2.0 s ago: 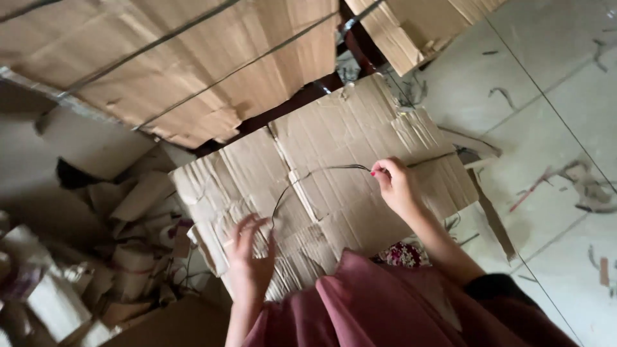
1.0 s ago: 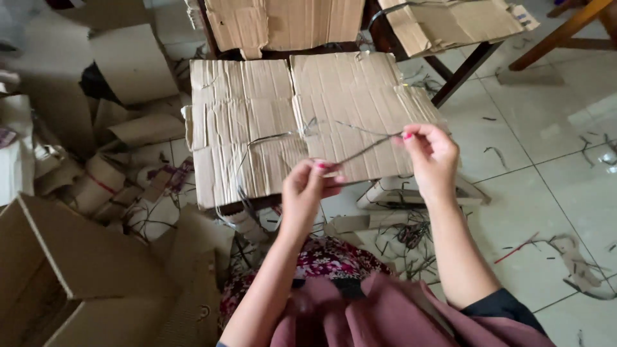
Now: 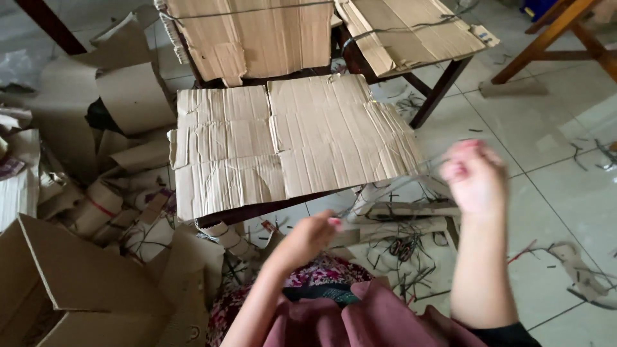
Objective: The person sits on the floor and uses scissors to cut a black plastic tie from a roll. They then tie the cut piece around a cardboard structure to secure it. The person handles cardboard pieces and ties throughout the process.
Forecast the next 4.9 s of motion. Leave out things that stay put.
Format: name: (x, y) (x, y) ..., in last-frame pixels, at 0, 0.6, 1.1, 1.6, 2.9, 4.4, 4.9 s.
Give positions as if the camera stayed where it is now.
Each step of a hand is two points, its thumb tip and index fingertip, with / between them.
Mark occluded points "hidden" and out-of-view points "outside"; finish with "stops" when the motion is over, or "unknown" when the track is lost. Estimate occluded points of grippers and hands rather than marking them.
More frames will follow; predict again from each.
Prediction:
black plastic tie string: (390, 188) (397, 215) (381, 216) (390, 199) (402, 196) (382, 184) (335, 130)
left hand: (336, 229)/(340, 226) (341, 234)/(338, 186) (342, 221)/(344, 235) (323, 231)/(328, 243) (331, 244)/(337, 239) (358, 190)/(354, 206) (262, 135)/(271, 141)
right hand: (462, 149)/(467, 146) (399, 187)/(394, 185) (427, 193)/(422, 180) (478, 164)/(457, 174) (458, 145)/(432, 155) (408, 193)/(406, 188) (446, 116)/(449, 103)

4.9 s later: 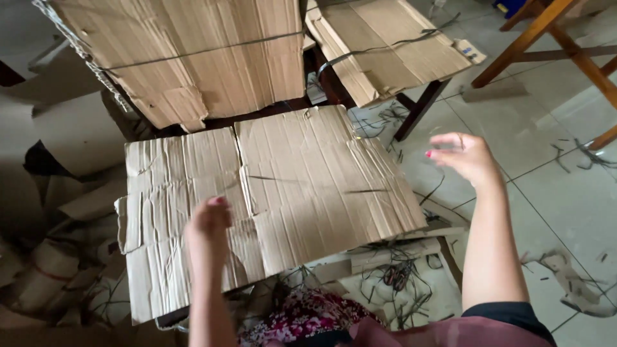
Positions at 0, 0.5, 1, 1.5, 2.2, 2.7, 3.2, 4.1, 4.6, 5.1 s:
black plastic tie string: (308, 185) (270, 188) (219, 176) (169, 243) (264, 204) (252, 210) (236, 204) (221, 216) (224, 234) (261, 194)
left hand: (221, 202)/(232, 207) (151, 244)/(152, 236) (125, 281)/(124, 280) (44, 327)/(30, 324) (181, 273)/(179, 268) (141, 278)/(138, 271) (144, 313)/(142, 312) (139, 300)/(143, 294) (159, 265)/(168, 262) (222, 266)/(220, 264)
right hand: (432, 158)/(434, 142) (285, 223)/(284, 183) (295, 197)/(295, 182) (160, 267)/(144, 261) (177, 266)/(161, 252) (167, 288)/(149, 271) outside outside outside outside

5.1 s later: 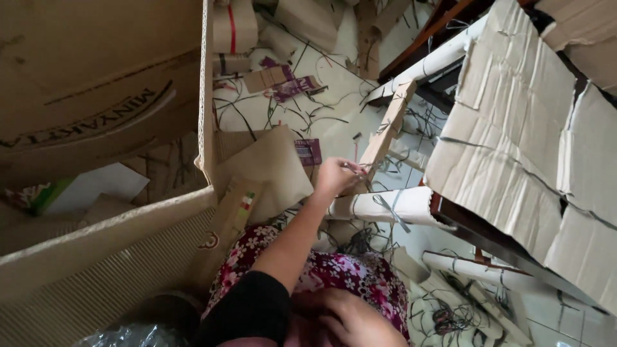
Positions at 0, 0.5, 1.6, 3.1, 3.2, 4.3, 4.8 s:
black plastic tie string: (506, 156) (500, 161) (496, 155) (530, 184) (526, 183) (501, 173) (480, 170)
left hand: (362, 177)/(360, 173) (360, 177)/(358, 180) (299, 226)/(303, 228) (447, 258)/(444, 254) (444, 257)/(442, 253) (425, 266)/(421, 260) (428, 271)/(423, 256)
right hand: (328, 322)/(302, 305) (332, 327)/(321, 309) (376, 223)/(377, 210) (460, 315)/(470, 305) (456, 309)/(470, 302) (441, 246)/(448, 240) (457, 268)/(482, 263)

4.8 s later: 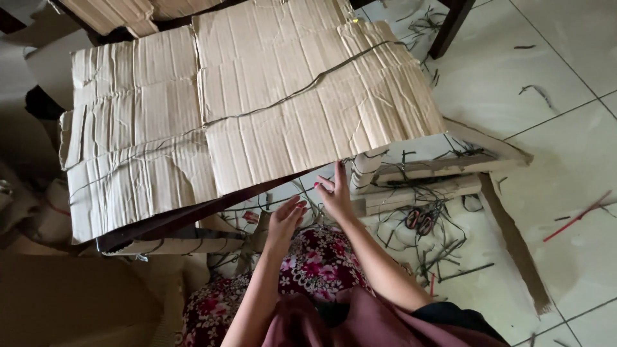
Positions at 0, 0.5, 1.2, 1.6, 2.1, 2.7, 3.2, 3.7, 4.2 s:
black plastic tie string: (251, 112) (236, 130) (235, 135) (259, 129) (272, 109) (286, 100) (314, 103) (299, 69) (227, 21)
left hand: (300, 208)/(298, 198) (312, 222)/(314, 214) (325, 222)/(325, 222) (325, 192)/(339, 184) (357, 108)/(351, 79) (311, 131)/(297, 87) (275, 121)/(278, 88) (284, 103)/(283, 48) (135, 56)/(149, 50)
right hand: (318, 184)/(340, 159) (381, 194)/(379, 186) (384, 162)/(382, 158) (408, 94)/(409, 95) (462, 9)/(460, 18) (372, 87)/(366, 85) (398, 75)/(396, 72) (358, 37)/(356, 28) outside

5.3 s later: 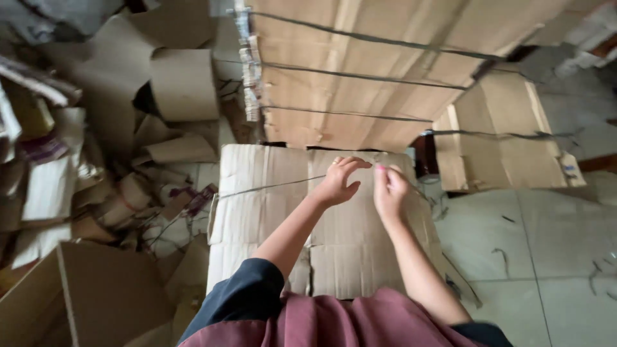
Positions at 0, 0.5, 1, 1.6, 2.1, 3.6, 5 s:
black plastic tie string: (318, 177) (325, 184) (358, 179) (340, 167) (312, 180) (309, 176) (336, 161)
left hand: (357, 184)/(370, 167) (342, 174)/(363, 169) (384, 167)/(376, 183) (390, 161)/(389, 164) (387, 174)/(385, 173) (250, 191)/(251, 187) (300, 179)/(302, 177)
right hand: (377, 167)/(374, 177) (363, 169)/(370, 167) (387, 197)/(407, 187) (354, 171)/(345, 157) (352, 169)/(349, 166) (364, 163)/(356, 170) (369, 150)/(363, 151)

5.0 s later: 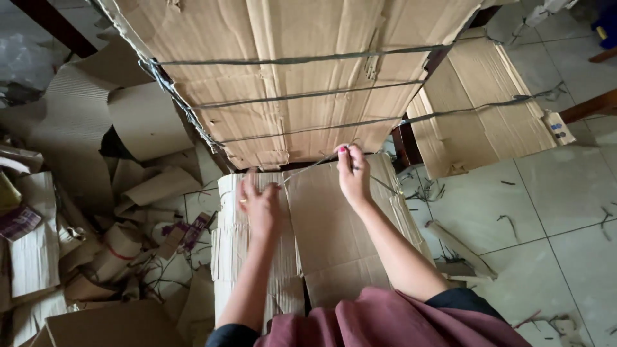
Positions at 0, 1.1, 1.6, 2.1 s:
black plastic tie string: (310, 167) (338, 203) (344, 190) (348, 194)
left hand: (278, 192)/(279, 189) (349, 197)/(347, 205) (355, 181)/(356, 203) (346, 179)/(343, 200)
right hand: (341, 150)/(335, 152) (343, 187)/(360, 144) (359, 191)/(356, 184) (354, 193)/(351, 194)

